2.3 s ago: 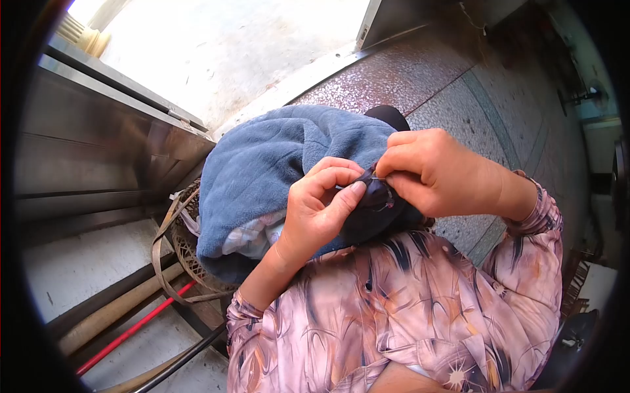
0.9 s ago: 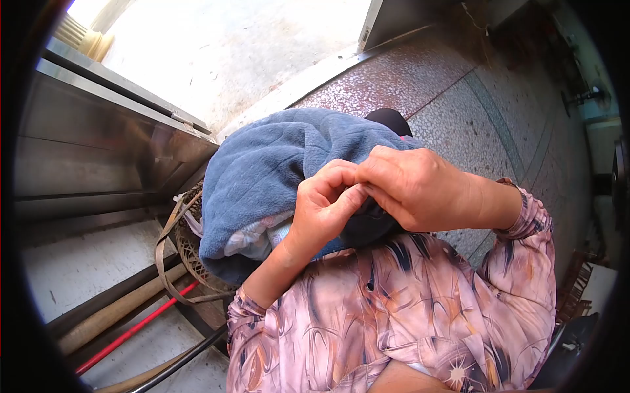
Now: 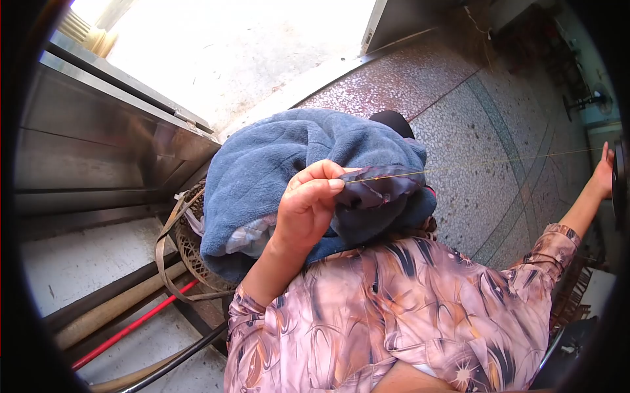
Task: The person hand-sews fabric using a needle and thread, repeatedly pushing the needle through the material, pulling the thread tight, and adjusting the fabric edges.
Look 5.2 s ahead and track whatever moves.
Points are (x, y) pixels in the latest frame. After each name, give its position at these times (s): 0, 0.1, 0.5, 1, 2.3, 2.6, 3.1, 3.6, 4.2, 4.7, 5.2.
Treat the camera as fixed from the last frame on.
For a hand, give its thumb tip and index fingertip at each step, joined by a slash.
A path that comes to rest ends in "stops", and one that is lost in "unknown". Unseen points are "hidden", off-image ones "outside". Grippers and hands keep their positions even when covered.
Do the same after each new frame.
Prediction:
blue fleece garment with dark lining: (300, 172) (301, 173) (316, 171) (303, 173) (322, 171) (324, 171) (330, 162) (324, 180) stops
sewing needle with yellow thread: (604, 150) (600, 153) (450, 118) (394, 147) (447, 153) (444, 162) (447, 165) (406, 187) (403, 175) (394, 191) (392, 190)
left hand: (330, 185)/(340, 179) (336, 186)/(346, 180) (363, 193)/(372, 188) (365, 187)/(368, 186) (378, 189)/(387, 179) (384, 191)/(388, 176) (374, 191)/(378, 183) (351, 208)/(354, 209) (366, 220)/(368, 213) (333, 209)/(343, 207) (375, 217)/(373, 209)

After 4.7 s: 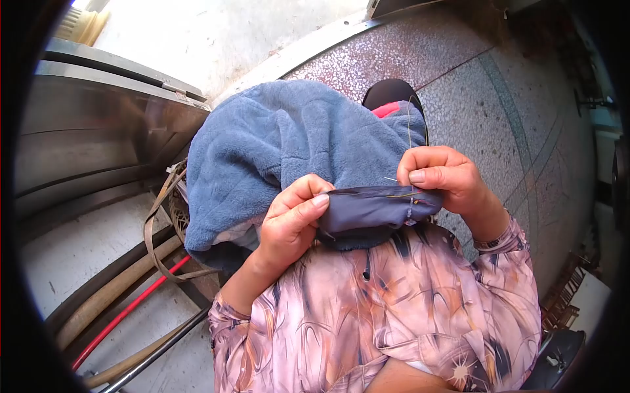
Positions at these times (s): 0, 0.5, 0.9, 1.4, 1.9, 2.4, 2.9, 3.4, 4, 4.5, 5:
blue fleece garment with dark lining: (303, 162) (305, 163) (307, 161) (309, 162) (317, 157) (317, 154) (321, 154) (320, 154) (314, 157) stops
sewing needle with yellow thread: (393, 179) (390, 178) (391, 181) (390, 182) (436, 162) (394, 187) (393, 194) (398, 198) (393, 196) (393, 195) (379, 190)
left hand: (317, 196)/(330, 194) (366, 211)/(366, 198) (361, 200)/(361, 205) (376, 203)/(378, 195) (371, 191)/(376, 188) (366, 189)/(375, 182) (370, 198)/(381, 194) (378, 206)/(385, 201) (376, 200)/(381, 194) (375, 199)/(381, 194) (380, 197)/(384, 190)
right hand: (418, 172)/(403, 189) (407, 191)/(404, 195) (403, 209)/(402, 204) (404, 206)/(403, 201) (456, 162)/(448, 144) (410, 191)/(406, 193) (417, 202)/(407, 198) (425, 203)/(414, 200) (415, 201)/(405, 196) (411, 199)/(403, 197) (399, 204)/(390, 189)

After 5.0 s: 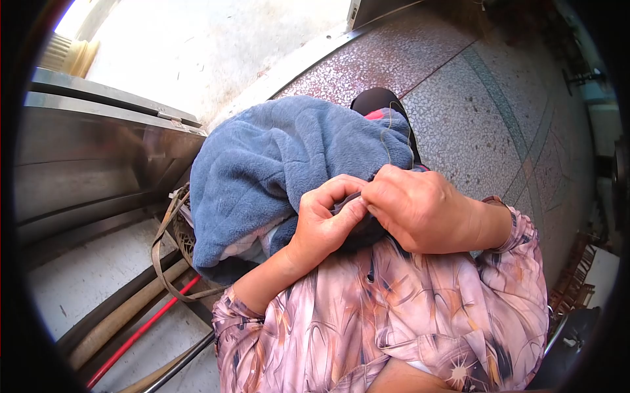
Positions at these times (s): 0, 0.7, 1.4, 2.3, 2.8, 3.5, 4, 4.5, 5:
sewing needle with yellow thread: (362, 196) (468, 129) (600, 149) (413, 178) (394, 195) (372, 197) (373, 195) (375, 150) (372, 189)
left hand: (366, 202)/(370, 196) (349, 202)/(356, 198) (339, 200)/(348, 196) (362, 204)/(364, 200) (352, 203)/(360, 202) (339, 200)/(349, 193) (345, 210)/(356, 204) (339, 204)/(348, 201) (341, 202)/(346, 206)
right hand: (383, 207)/(372, 194) (497, 144)/(477, 130) (612, 151)/(612, 145) (424, 176)/(418, 180) (417, 201)/(411, 194) (402, 197)/(392, 194) (398, 199)/(390, 197) (396, 161)/(384, 143) (388, 217)/(385, 212)

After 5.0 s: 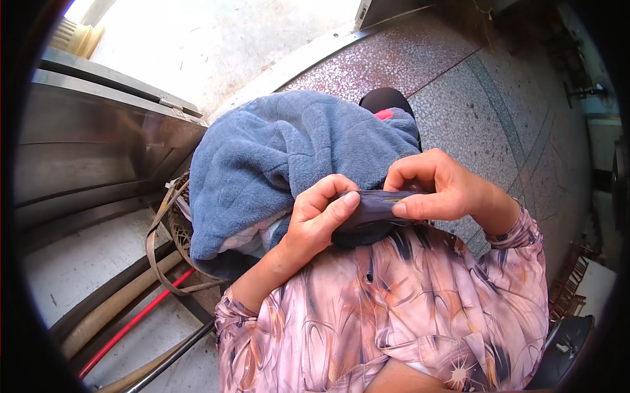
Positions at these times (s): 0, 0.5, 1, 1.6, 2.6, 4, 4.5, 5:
sewing needle with yellow thread: (385, 185) (387, 182) (384, 183) (385, 186) (377, 191) (375, 192) (358, 192) (564, 73)
left hand: (352, 197)/(356, 201) (369, 207)/(367, 200) (369, 202)/(368, 203) (364, 199)/(372, 195) (351, 195)/(360, 188) (355, 196)/(366, 189) (369, 200)/(373, 192) (340, 196)/(347, 186)
right hand: (400, 212)/(396, 208) (398, 202)/(399, 202) (391, 193)/(394, 199) (398, 181)/(392, 181) (409, 194)/(397, 189) (394, 196)/(385, 192) (385, 205)/(367, 194) (590, 68)/(591, 71)

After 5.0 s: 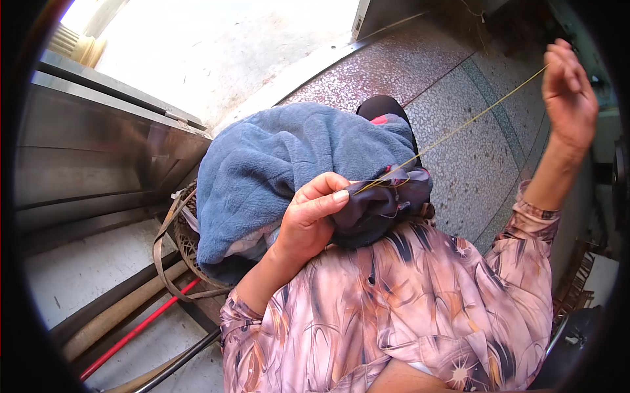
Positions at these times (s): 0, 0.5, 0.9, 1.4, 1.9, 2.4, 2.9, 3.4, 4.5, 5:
blue fleece garment with dark lining: (304, 176) (301, 176) (304, 175) (303, 173) (303, 173) (305, 171) (295, 172) stops
sewing needle with yellow thread: (547, 65) (602, 126) (484, 128) (424, 171) (382, 185) (401, 168) (364, 189) (362, 188) (361, 189) (341, 185)
left hand: (339, 196)/(345, 187) (338, 192)/(346, 184) (353, 192)/(358, 185) (357, 198)/(360, 194) (358, 200)/(360, 199) (352, 191)/(359, 183) (337, 195)/(346, 186) (340, 200)/(349, 191) (344, 192)/(352, 182) (353, 192)/(358, 185)

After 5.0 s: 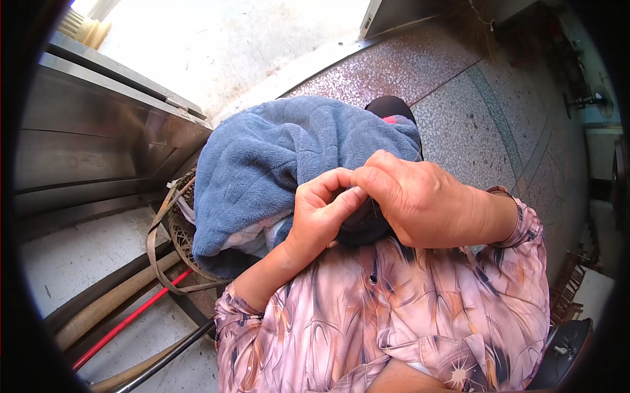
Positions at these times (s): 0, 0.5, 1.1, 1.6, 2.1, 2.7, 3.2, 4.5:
sewing needle with yellow thread: (353, 184) (384, 176) (594, 128) (584, 116) (411, 132) (377, 174) (386, 176) (378, 180)
left hand: (363, 192)/(368, 185) (347, 189)/(354, 181) (335, 180)/(341, 173) (334, 178)/(342, 172) (349, 189)/(353, 178) (366, 191)/(368, 186) (368, 197)/(369, 192) (347, 191)/(358, 177)
right hand: (384, 203)/(364, 185) (399, 181)/(402, 179) (608, 136)/(608, 131) (594, 113)/(595, 101) (420, 142)/(411, 127) (397, 202)/(389, 196) (400, 185)/(397, 186) (405, 185)/(393, 177)

